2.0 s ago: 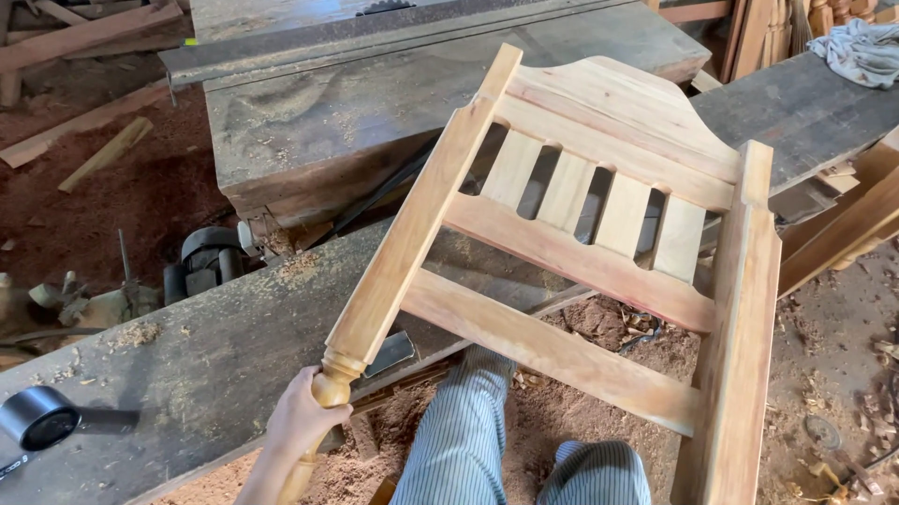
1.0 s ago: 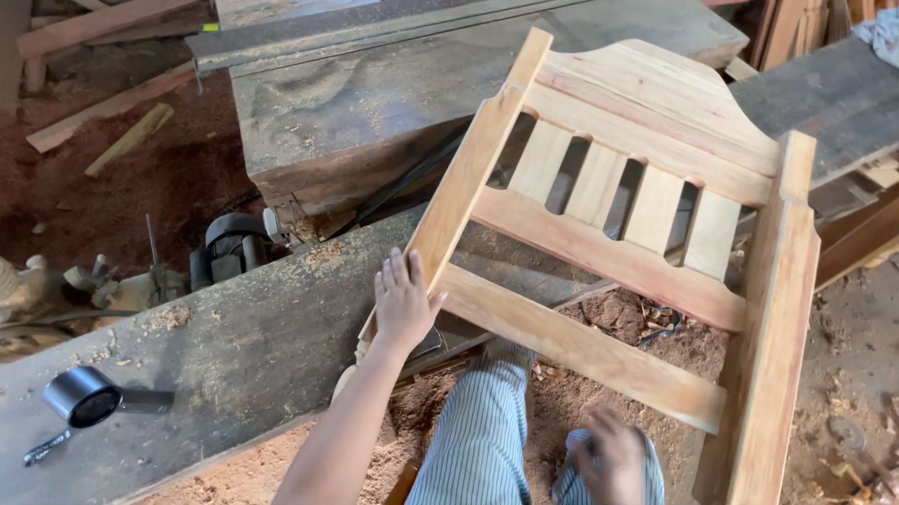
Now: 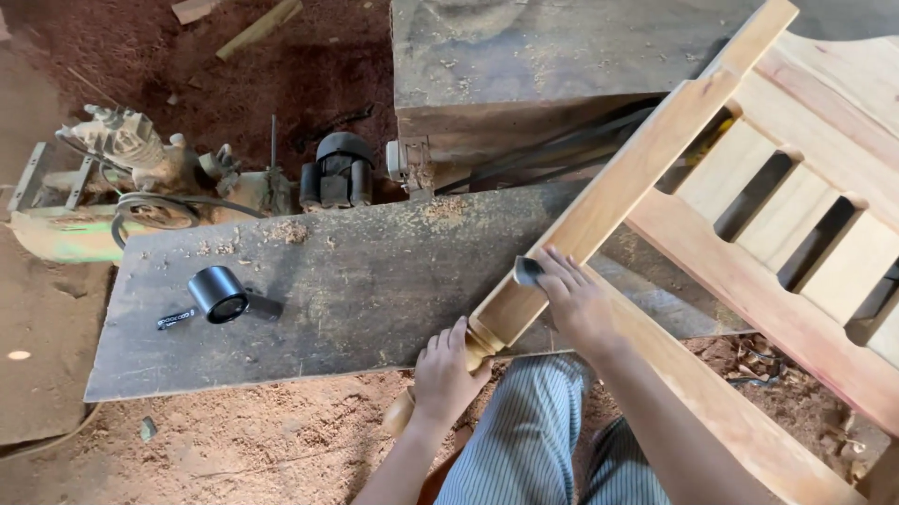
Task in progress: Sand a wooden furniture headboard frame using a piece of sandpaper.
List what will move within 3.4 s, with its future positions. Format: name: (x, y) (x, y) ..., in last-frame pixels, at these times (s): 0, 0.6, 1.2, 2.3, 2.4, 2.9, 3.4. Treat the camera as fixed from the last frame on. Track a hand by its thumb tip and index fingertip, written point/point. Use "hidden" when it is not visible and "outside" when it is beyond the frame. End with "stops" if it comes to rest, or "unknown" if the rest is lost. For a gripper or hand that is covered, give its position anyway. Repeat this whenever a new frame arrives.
folded gray sandpaper: (531, 272) (519, 283) (532, 261) (508, 291) (524, 271) (519, 277) (532, 275)
left hand: (489, 364)/(460, 319) (492, 358)/(461, 318) (491, 361)/(461, 321) (511, 317)/(492, 284) (516, 293)/(499, 265) (505, 301)/(494, 271) (515, 301)/(504, 267)
right hand: (543, 294)/(540, 292) (528, 298)/(495, 274) (532, 305)/(496, 288) (607, 272)/(631, 261) stops

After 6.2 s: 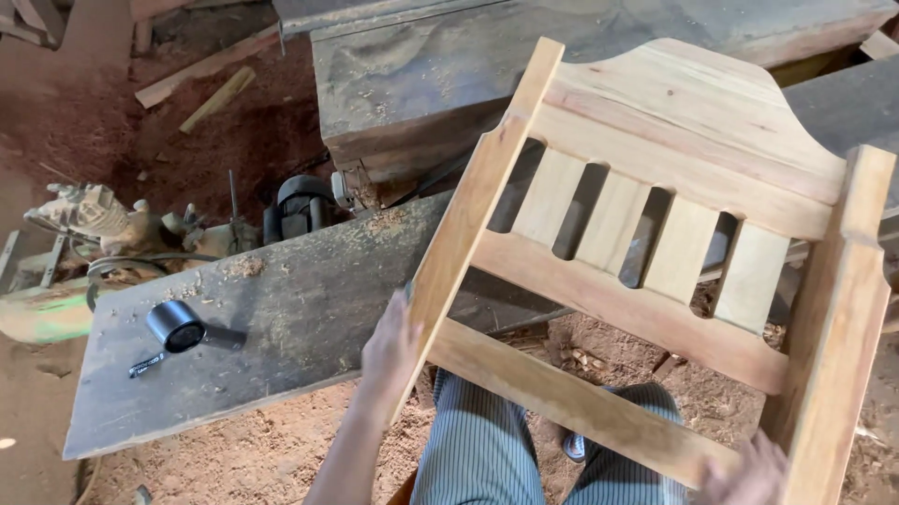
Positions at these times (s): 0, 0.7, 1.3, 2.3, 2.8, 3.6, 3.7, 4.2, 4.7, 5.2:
folded gray sandpaper: (407, 293) (442, 234) (420, 276) (482, 172) (509, 153) (473, 145) (475, 149) (486, 135) (498, 139) (493, 133)
left hand: (418, 318)/(401, 287) (442, 260)/(433, 229) (422, 293)/(422, 265) (484, 179)/(472, 144) (516, 167)/(498, 130) (502, 163)/(478, 134) (499, 163)/(477, 135) (503, 141)/(488, 129) (504, 144)/(488, 124) (497, 141)/(488, 138)
right hand: (711, 459)/(738, 436) (539, 229)/(573, 210) (538, 230)/(571, 214) stops

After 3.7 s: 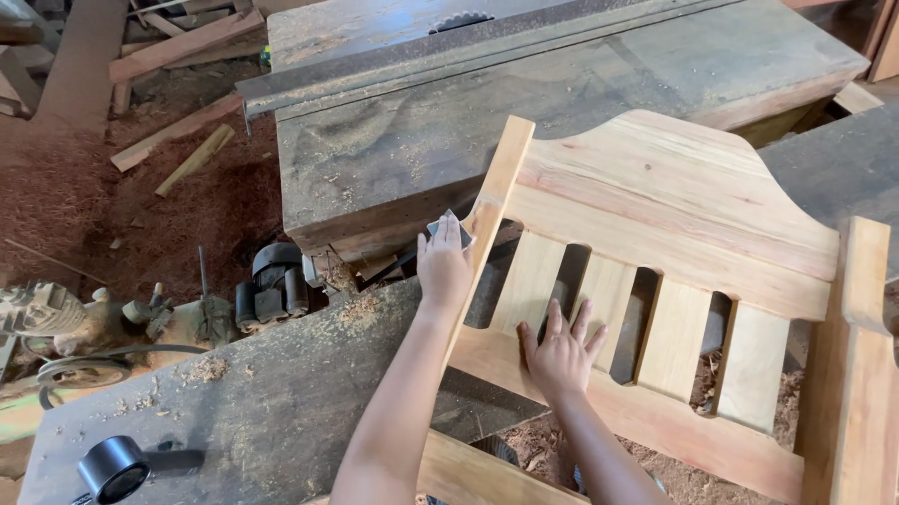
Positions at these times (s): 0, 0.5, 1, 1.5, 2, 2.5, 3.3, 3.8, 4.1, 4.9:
folded gray sandpaper: (449, 231) (461, 215) (474, 217) (468, 211) (465, 216) (467, 210) (462, 220) (464, 221) (474, 197) (468, 210)
left hand: (478, 245)/(451, 215) (480, 222)/(463, 208) (481, 223)/(463, 202) (474, 221)/(464, 215) (470, 219)/(458, 223) (471, 213)/(460, 231) (476, 235)/(460, 216) (478, 232)/(464, 215) (475, 210)/(470, 206) (474, 221)/(470, 216)

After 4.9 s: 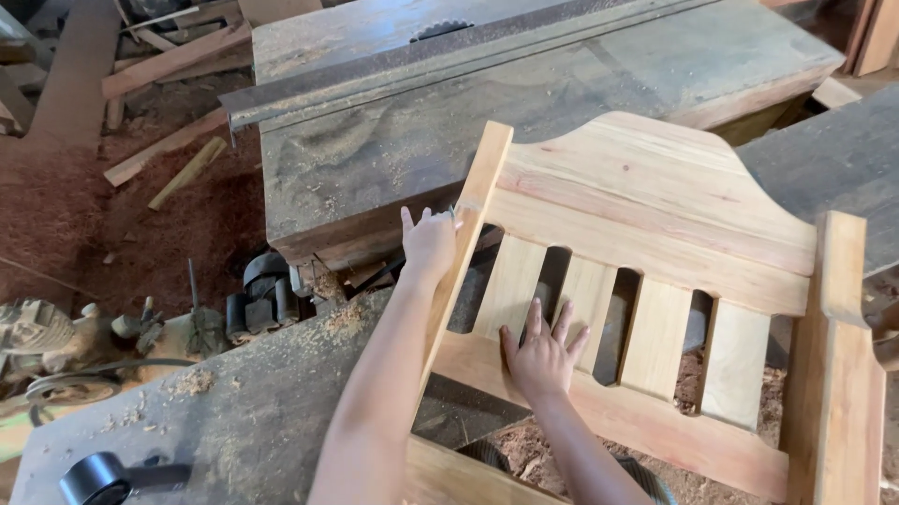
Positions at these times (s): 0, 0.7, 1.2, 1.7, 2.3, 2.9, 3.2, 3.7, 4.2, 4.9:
folded gray sandpaper: (449, 215) (455, 206) (458, 201) (457, 197) (454, 203) (451, 210) (471, 269) (476, 256) hidden hidden
left hand: (455, 225)/(451, 220) (456, 213)/(445, 234) (459, 204)/(455, 216) (464, 211)/(457, 204) (452, 216)/(452, 225) (453, 217)/(449, 228) (454, 257)/(457, 254) (466, 240)/(460, 242) (448, 239)/(448, 222) (443, 221)/(443, 231)

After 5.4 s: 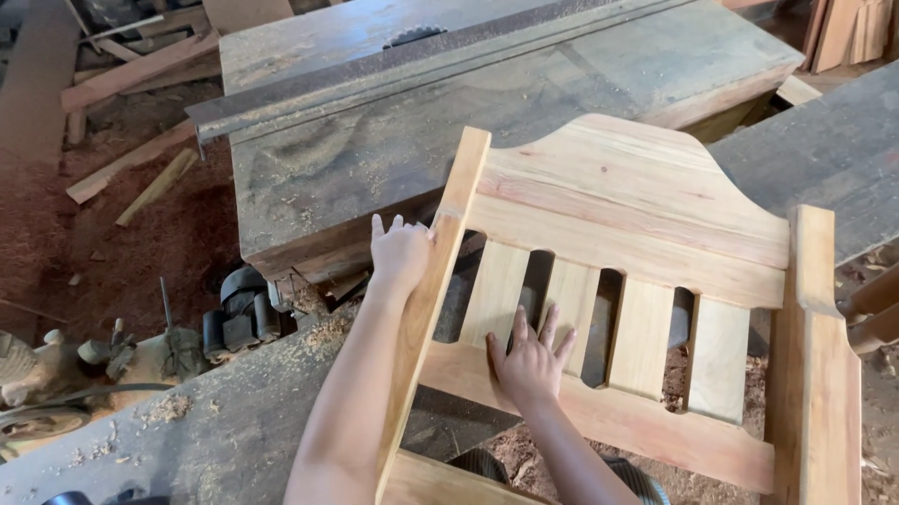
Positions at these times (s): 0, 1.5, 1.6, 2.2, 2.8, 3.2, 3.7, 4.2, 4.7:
wooden slatted headboard frame: (590, 397) (591, 401) (591, 401) (593, 366) (583, 358) stops
folded gray sandpaper: hidden (496, 322) (492, 310) (492, 248) (431, 230) (428, 232) (422, 221) (426, 225) (431, 230)
left hand: (432, 235)/(423, 242) (478, 312)/(486, 304) (476, 294)/(480, 289) (449, 238)/(433, 226) (460, 283)/(411, 262) stops
right hand: (490, 335)/(524, 306) (519, 317)/(539, 277) (507, 303)/(498, 290) (507, 253)/(515, 257) (423, 231)/(429, 233) (426, 229)/(440, 238) (422, 222)/(435, 234) (425, 233)/(442, 238) (433, 228)/(439, 229)

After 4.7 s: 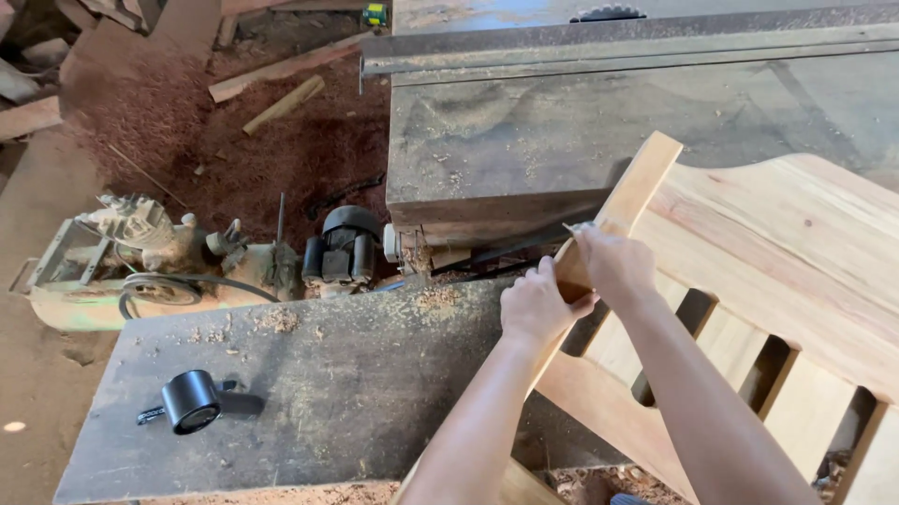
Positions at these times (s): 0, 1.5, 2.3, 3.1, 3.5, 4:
wooden slatted headboard frame: (728, 438) (730, 435) (729, 436) (726, 433) (735, 438) (723, 464)
folded gray sandpaper: (575, 231) (569, 228) hidden (574, 230) (584, 222) (811, 307)
left hand: (598, 302)/(543, 262) (597, 300)/(542, 265) (598, 297)/(545, 262) (595, 298)/(541, 259) (602, 298)/(546, 256) (642, 269)/(651, 238)
right hand: (579, 231)/(583, 232) (565, 216)/(580, 229) (565, 216)/(571, 217) (576, 215)/(585, 214) (588, 216)/(600, 217) (848, 302)/(824, 308)

